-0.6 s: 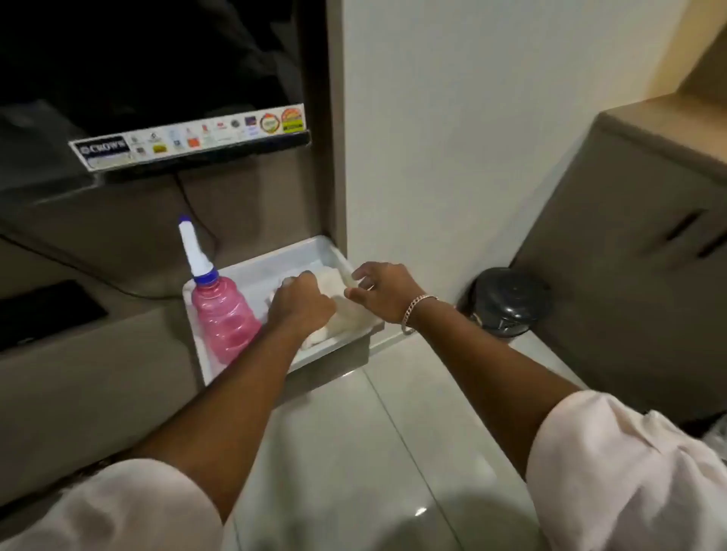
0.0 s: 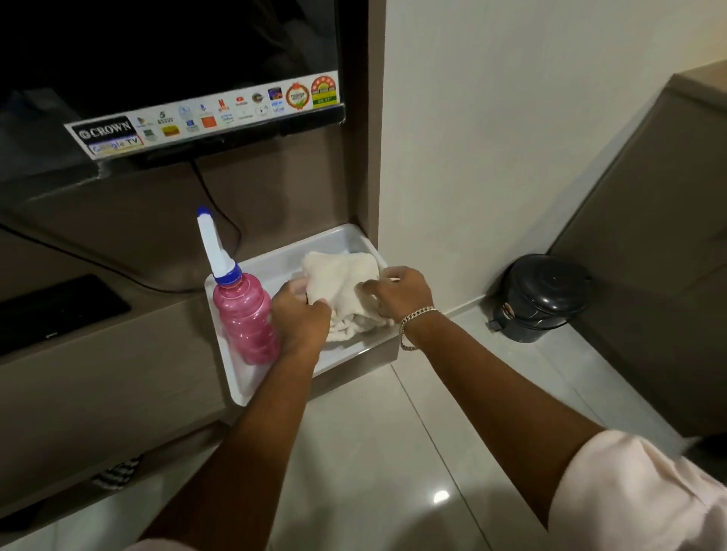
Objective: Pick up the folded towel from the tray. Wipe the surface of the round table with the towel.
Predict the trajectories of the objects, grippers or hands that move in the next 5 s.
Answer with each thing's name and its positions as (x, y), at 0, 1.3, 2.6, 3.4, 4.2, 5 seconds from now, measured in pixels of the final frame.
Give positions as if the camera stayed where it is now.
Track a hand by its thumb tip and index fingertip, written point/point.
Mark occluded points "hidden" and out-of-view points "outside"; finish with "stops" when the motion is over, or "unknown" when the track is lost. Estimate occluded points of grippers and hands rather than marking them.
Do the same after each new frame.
folded white towel: (341, 292) hidden outside outside hidden outside

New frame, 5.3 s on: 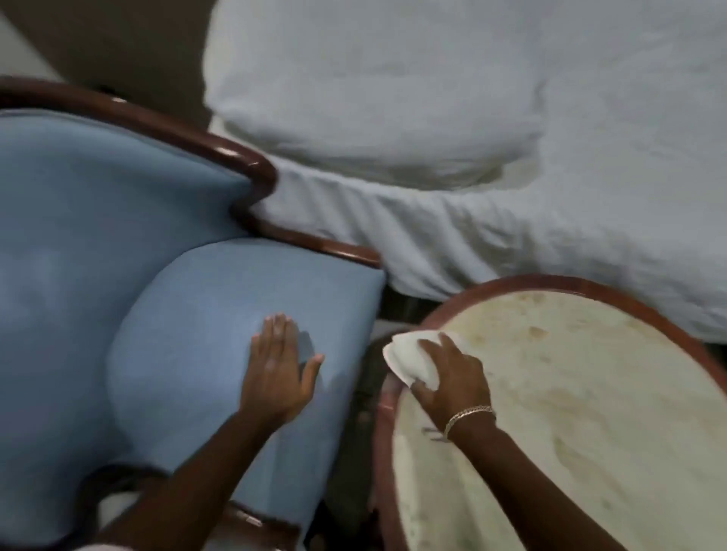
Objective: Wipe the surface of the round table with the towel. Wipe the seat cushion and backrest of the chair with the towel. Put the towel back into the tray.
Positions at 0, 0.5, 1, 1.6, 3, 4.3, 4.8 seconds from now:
folded white towel: (417, 359) (271, 345) (217, 379) (263, 397) outside outside outside
left hand: (323, 349)/(289, 333) (42, 464)/outside (39, 442)/outside (16, 444)/outside outside outside outside
right hand: (411, 381)/(420, 338) (234, 374)/(240, 330) (193, 422)/(186, 379) (253, 441)/(238, 398) outside outside outside

